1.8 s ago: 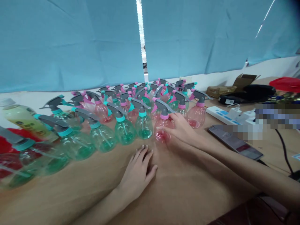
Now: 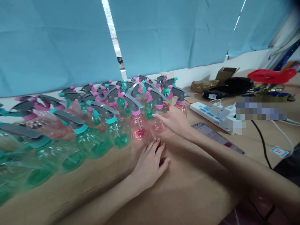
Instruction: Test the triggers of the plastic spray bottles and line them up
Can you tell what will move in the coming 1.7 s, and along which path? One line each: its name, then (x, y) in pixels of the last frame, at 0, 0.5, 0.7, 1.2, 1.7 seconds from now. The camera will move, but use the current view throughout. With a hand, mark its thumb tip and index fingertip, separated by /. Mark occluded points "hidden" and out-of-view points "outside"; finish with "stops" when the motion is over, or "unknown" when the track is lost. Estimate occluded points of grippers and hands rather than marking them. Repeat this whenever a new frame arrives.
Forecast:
pink spray bottle with grey trigger head: (160, 116) (163, 124) (165, 131) (143, 168) (115, 192)
left hand: (168, 159)/(165, 145) (162, 154)/(163, 148) (160, 154)/(156, 144) (154, 179)/(137, 146) (139, 203)/(121, 161)
right hand: (155, 114)/(162, 104) (157, 122)/(165, 118) (157, 131)/(166, 125) (129, 174)/(140, 154) (71, 190)/(83, 164)

